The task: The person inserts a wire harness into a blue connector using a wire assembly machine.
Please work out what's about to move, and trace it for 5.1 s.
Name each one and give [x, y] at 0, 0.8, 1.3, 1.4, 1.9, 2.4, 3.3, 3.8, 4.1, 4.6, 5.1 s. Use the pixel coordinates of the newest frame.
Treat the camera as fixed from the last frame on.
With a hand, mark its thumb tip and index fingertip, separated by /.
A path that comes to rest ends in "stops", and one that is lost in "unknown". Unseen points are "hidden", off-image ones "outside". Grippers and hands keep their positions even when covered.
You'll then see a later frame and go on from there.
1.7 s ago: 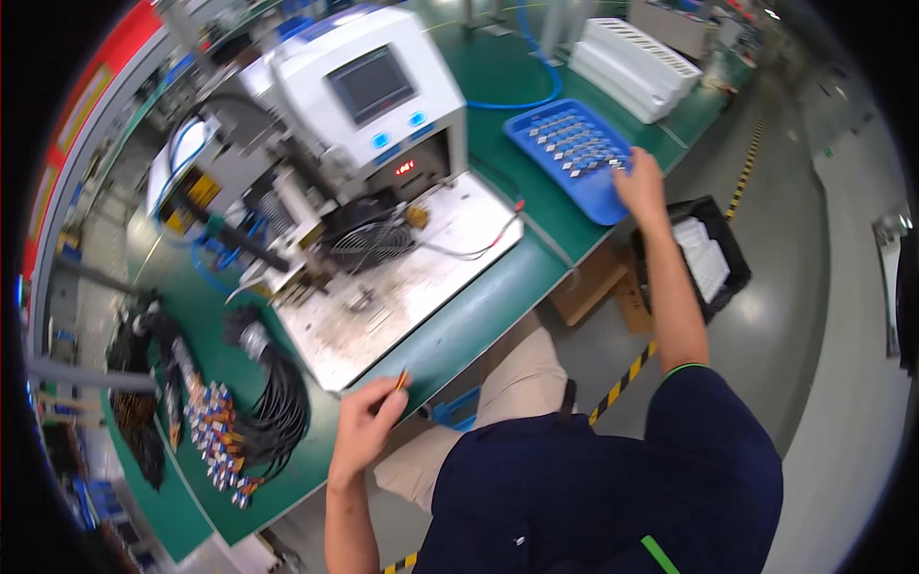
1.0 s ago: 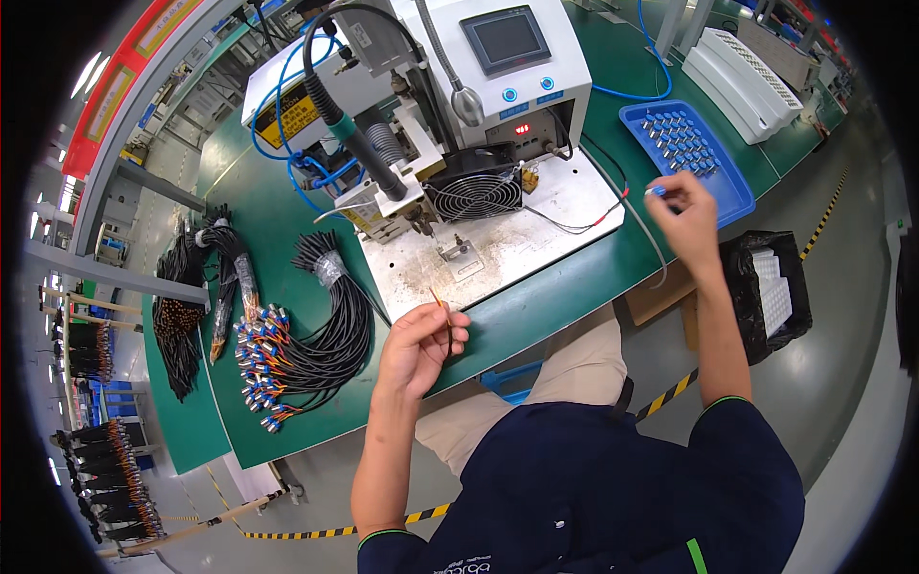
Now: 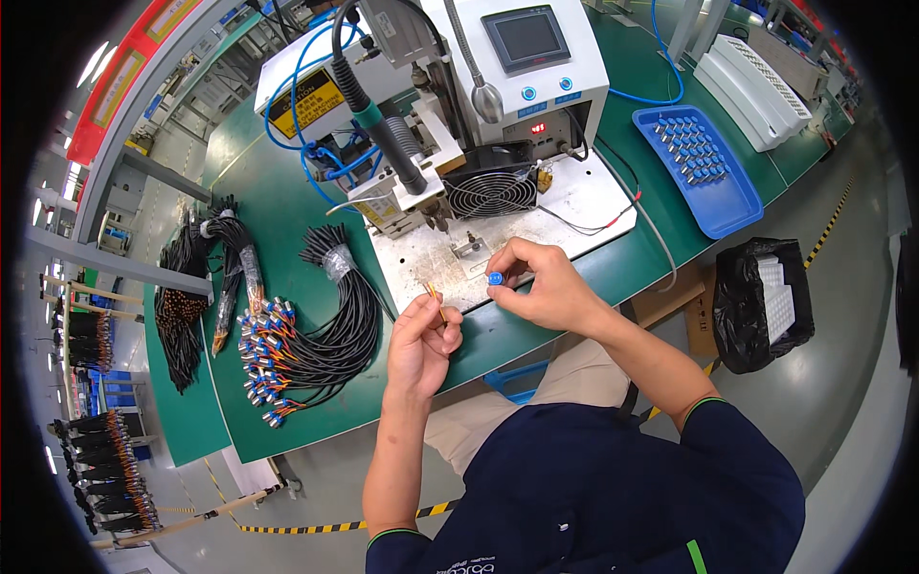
blue and silver connector: [497, 278] [485, 275] [478, 251] [474, 248] [461, 239] stops
single black cable with colored leads: [434, 300] [420, 302] [427, 288] [424, 285] [424, 276] stops
left hand: [427, 303]/[436, 300] [418, 298]/[417, 297] [430, 267]/[437, 273] [429, 261]/[435, 266] [435, 258]/[439, 253] unknown
right hand: [492, 293]/[496, 277] [482, 291]/[491, 279] [475, 266]/[474, 249] [472, 257]/[469, 244] [464, 247]/[458, 233] stops

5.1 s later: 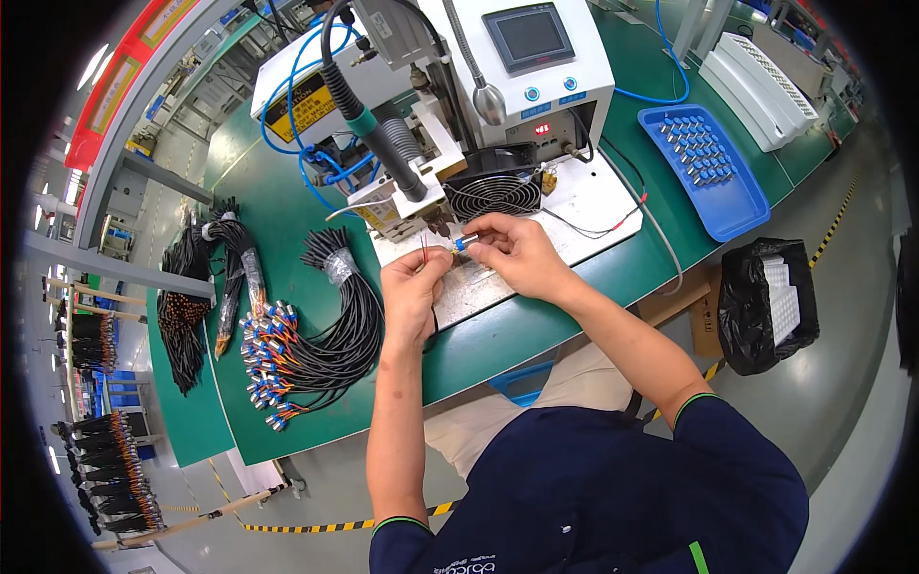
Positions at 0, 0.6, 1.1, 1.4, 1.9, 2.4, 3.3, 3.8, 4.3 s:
left hand: [442, 258]/[445, 257] [415, 250]/[422, 250] [438, 255]/[442, 253] stops

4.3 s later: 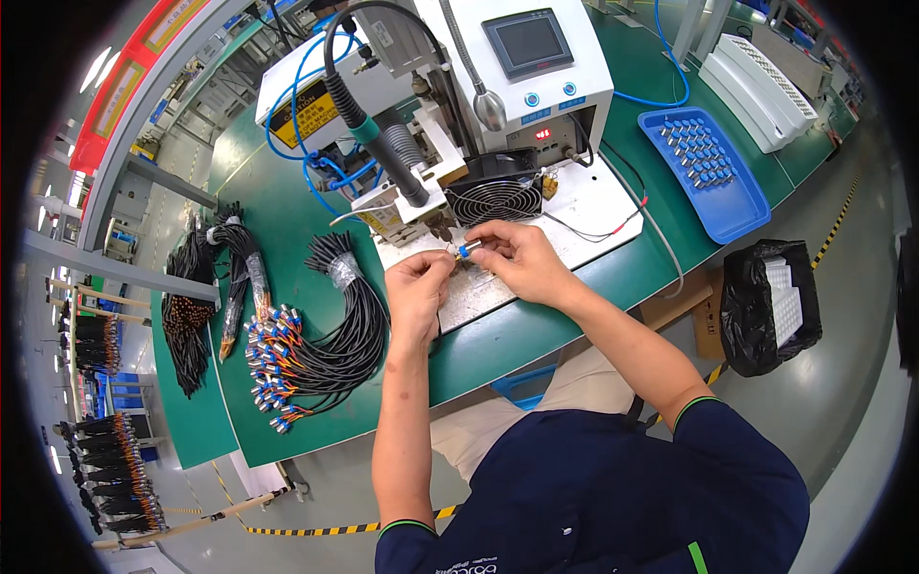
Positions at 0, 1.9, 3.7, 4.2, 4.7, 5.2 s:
blue and silver connector: [468, 250] [469, 252] [468, 251] [469, 251] [470, 252] [470, 268]
single black cable with colored leads: hidden [434, 285] [434, 285] [435, 284] [434, 285] [429, 310]

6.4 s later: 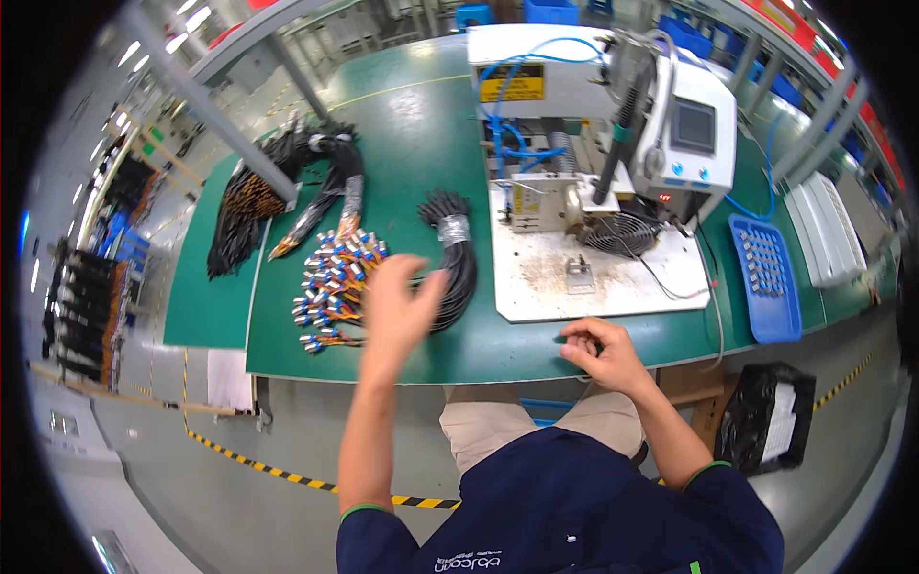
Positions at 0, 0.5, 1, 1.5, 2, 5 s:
black cable bundle with blue connectors: [437, 298] [389, 289] [150, 387] [142, 459] [136, 458] hidden
left hand: [435, 276]/[417, 269] [415, 220]/[411, 225] [49, 267]/[50, 278] unknown
right hand: [561, 356]/[562, 342] [571, 349]/[570, 335] [568, 351]/[568, 338] [569, 350]/[567, 338] [571, 346]/[569, 337] outside/[413, 445]

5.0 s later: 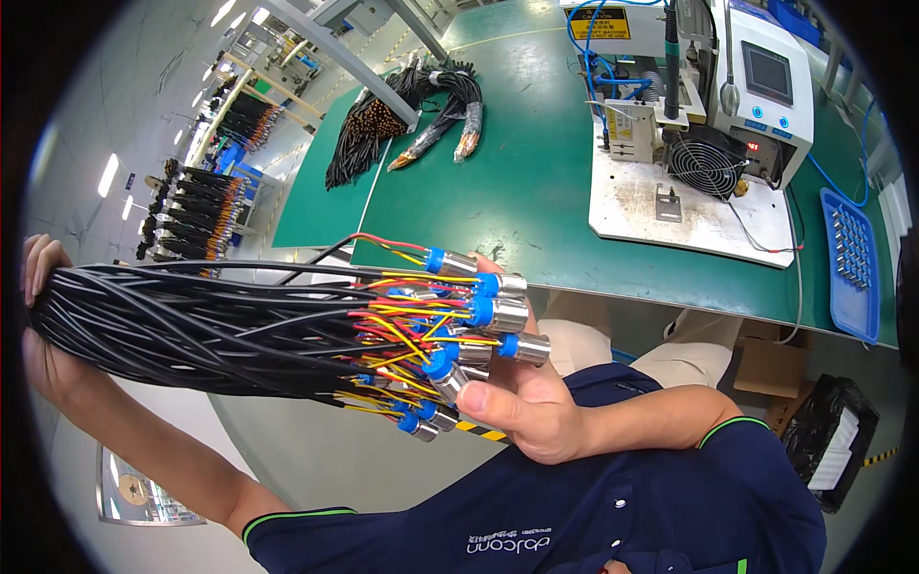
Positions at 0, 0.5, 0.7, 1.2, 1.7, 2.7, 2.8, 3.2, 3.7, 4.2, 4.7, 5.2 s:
black cable bundle with blue connectors: hidden hidden hidden [247, 328] [248, 324] [249, 326] [249, 326] [229, 351] [226, 210] [308, 191] [313, 200] [313, 200]
right hand: [458, 396]/[470, 261] [441, 409]/[470, 264] [430, 428]/[472, 264] [426, 432]/[480, 260] [427, 429]/[482, 262] [431, 433]/[484, 266] [433, 434]/[485, 266] [479, 356]/[487, 279] [508, 262]/[519, 255] [497, 270]/[514, 254] stops

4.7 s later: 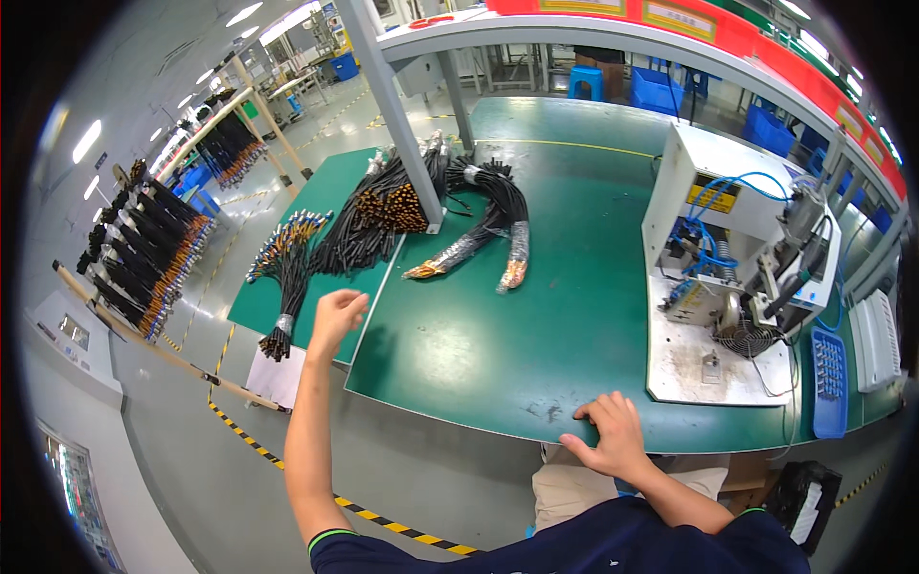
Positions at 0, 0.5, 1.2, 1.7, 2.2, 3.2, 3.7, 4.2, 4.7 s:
black cable bundle with plastic-wrapped end: [515, 218] [527, 219] [568, 435] [646, 477] [626, 446] [599, 405] [601, 407] [598, 405] [607, 414]
left hand: [362, 299]/[361, 301] [544, 242]/[523, 240] [528, 368]/[561, 337] [604, 432]/[614, 385] [557, 346]/[568, 339] [564, 305]/[556, 313] [565, 314]/[562, 314] [566, 313]/[562, 313] [577, 316]/[572, 320]
right hand: [564, 440]/[584, 422] [569, 443]/[589, 422] [557, 518]/[547, 482] [623, 542]/[632, 530] [619, 517]/[630, 512] [603, 466]/[623, 472] [609, 474]/[618, 477] [605, 470]/[612, 471] [625, 491]/[627, 486]

